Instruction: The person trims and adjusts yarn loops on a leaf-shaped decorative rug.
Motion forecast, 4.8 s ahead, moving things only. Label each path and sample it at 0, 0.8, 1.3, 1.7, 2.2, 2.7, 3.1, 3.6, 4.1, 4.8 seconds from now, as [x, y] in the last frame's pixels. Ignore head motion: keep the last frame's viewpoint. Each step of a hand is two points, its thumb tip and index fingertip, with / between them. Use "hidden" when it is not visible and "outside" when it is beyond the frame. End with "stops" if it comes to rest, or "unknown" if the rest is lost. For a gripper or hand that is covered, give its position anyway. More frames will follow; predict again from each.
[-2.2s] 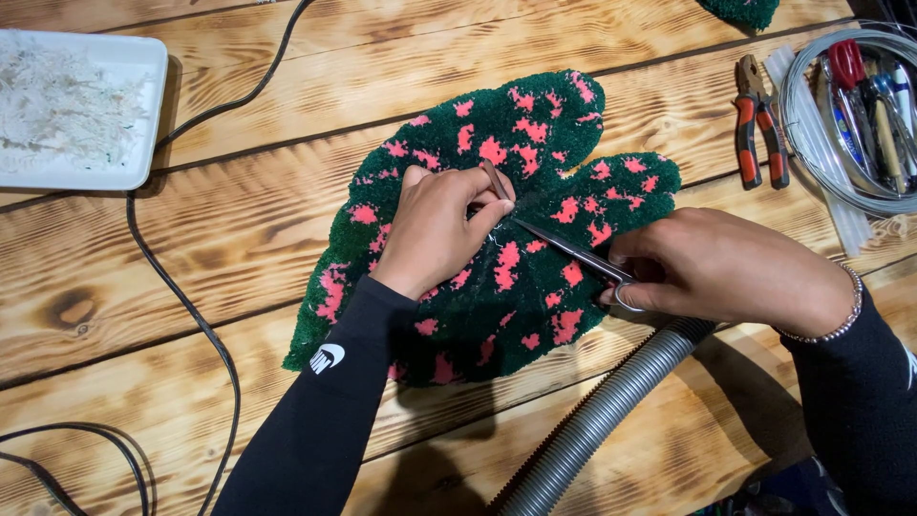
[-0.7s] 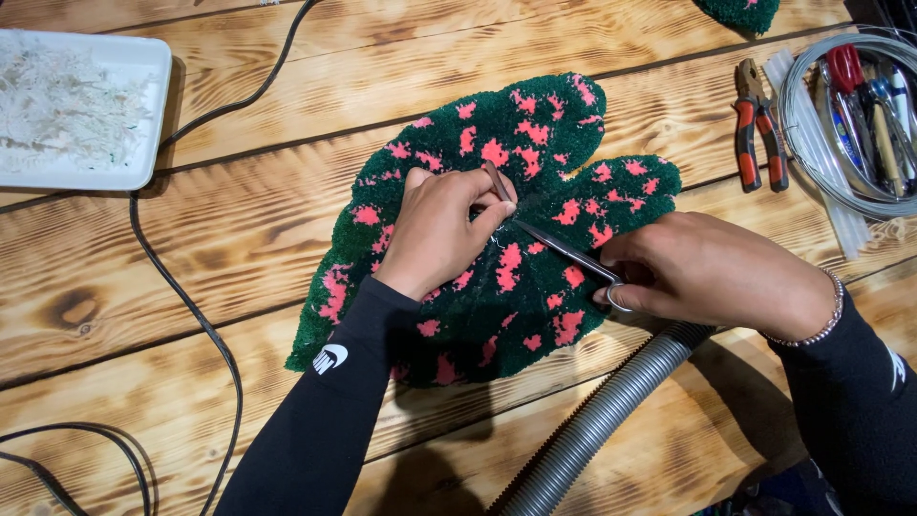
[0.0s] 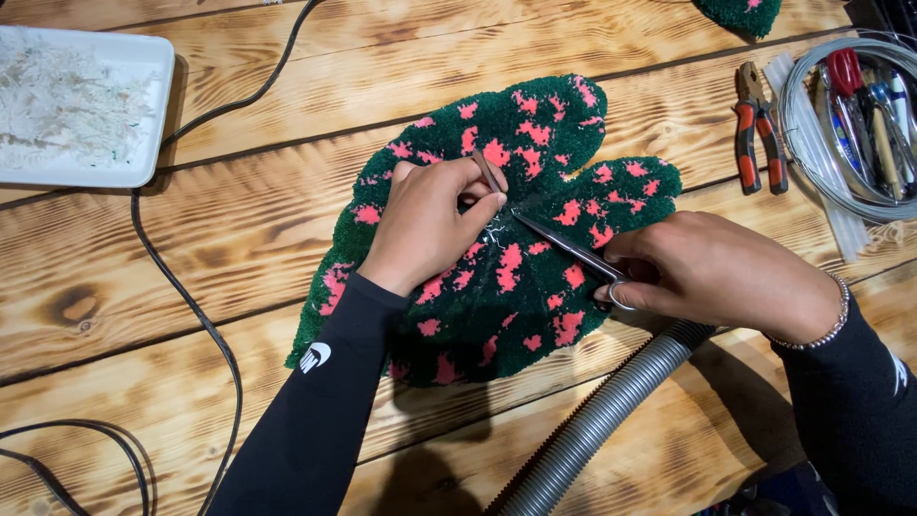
metal scissors: [585, 258] [586, 268] [628, 257] stops
metal tweezers: [489, 175] [488, 178] [516, 183] [521, 189] [537, 186] stops
left hand: [502, 199]/[498, 195] [497, 207]/[489, 205] [529, 199]/[529, 191] [536, 206]/[534, 197] [551, 202]/[548, 193] stops
right hand: [608, 302]/[608, 257] [619, 315]/[620, 276] [651, 303]/[653, 261] [645, 306]/[647, 269] [651, 303]/[653, 264] [644, 304]/[644, 266] [644, 304]/[649, 272] [647, 304]/[653, 274] [641, 307]/[642, 266] [645, 302]/[647, 268]

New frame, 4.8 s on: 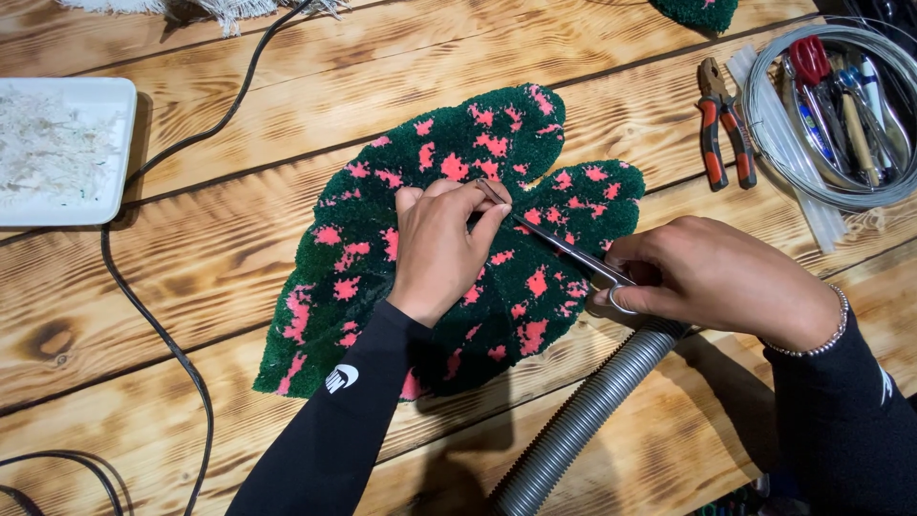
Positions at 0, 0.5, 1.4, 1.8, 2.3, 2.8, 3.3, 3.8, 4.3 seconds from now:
metal tweezers: [493, 193] [494, 192] [493, 191] [477, 182] [415, 175] [489, 187] stops
left hand: [508, 207]/[506, 208] [507, 205]/[507, 204] [509, 205]/[500, 217] [495, 200]/[486, 210] [428, 205]/[418, 208] [504, 204]/[497, 205] [510, 210]/[508, 207] [514, 211]/[511, 209] [511, 204]/[501, 216]

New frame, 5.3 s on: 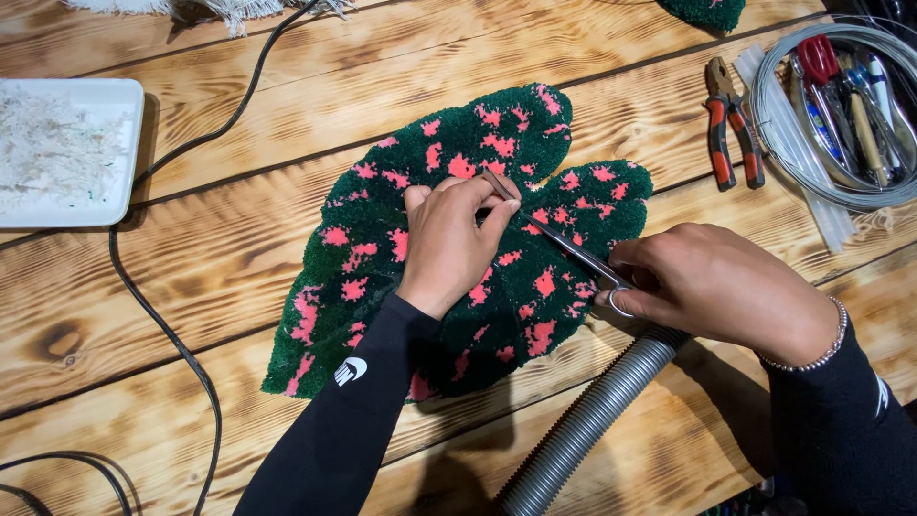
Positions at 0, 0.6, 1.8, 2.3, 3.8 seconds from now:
metal tweezers: [500, 186] [502, 188] [493, 180] [426, 176] [505, 195]
left hand: [515, 205]/[509, 211] [516, 206]/[508, 217] [511, 197]/[507, 203] [441, 204]/[433, 205] [518, 211]/[516, 208]
right hand: [608, 306]/[610, 267] [603, 304]/[619, 283] [600, 309]/[616, 277] [606, 315]/[626, 289] [606, 319]/[605, 279]

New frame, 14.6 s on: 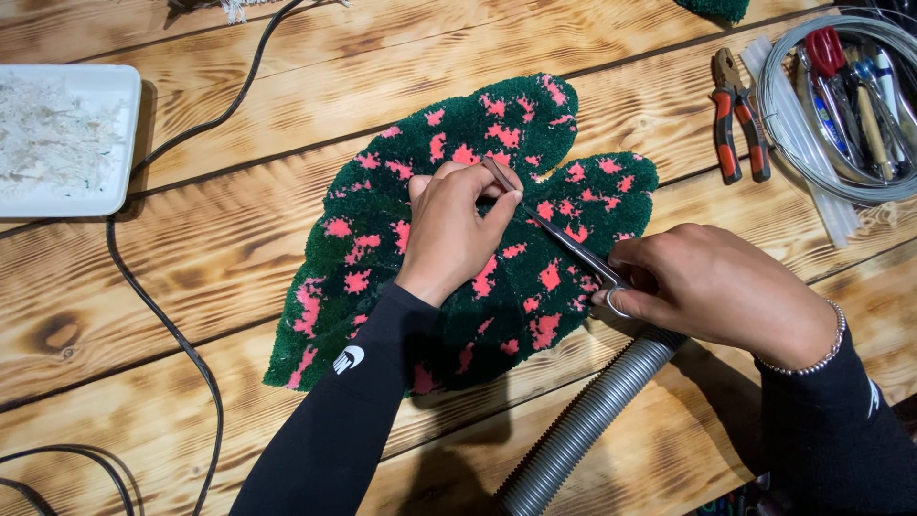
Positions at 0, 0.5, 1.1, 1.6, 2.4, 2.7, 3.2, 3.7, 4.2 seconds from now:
metal scissors: [590, 259] [587, 260] [582, 257] [587, 261] [608, 278] [606, 289] [608, 237] [567, 188] [564, 188]
metal tweezers: [500, 176] [501, 177] [501, 176] [491, 168] [459, 176] [484, 198] [490, 200] [478, 179] [476, 168]
left hand: [517, 196]/[516, 193] [518, 196]/[518, 191] [517, 196]/[518, 194] [510, 189]/[505, 192] [472, 207]/[457, 211] [493, 230]/[485, 229] [498, 244]/[480, 237] [481, 220]/[476, 212] [477, 211]/[472, 203]
right hand: [603, 303]/[620, 280] [597, 302]/[613, 269] [597, 302]/[615, 282] [602, 306]/[620, 280] [625, 329]/[642, 300] [625, 337]/[631, 313] [610, 289]/[625, 257] [564, 253]/[581, 237] [563, 249]/[579, 234]

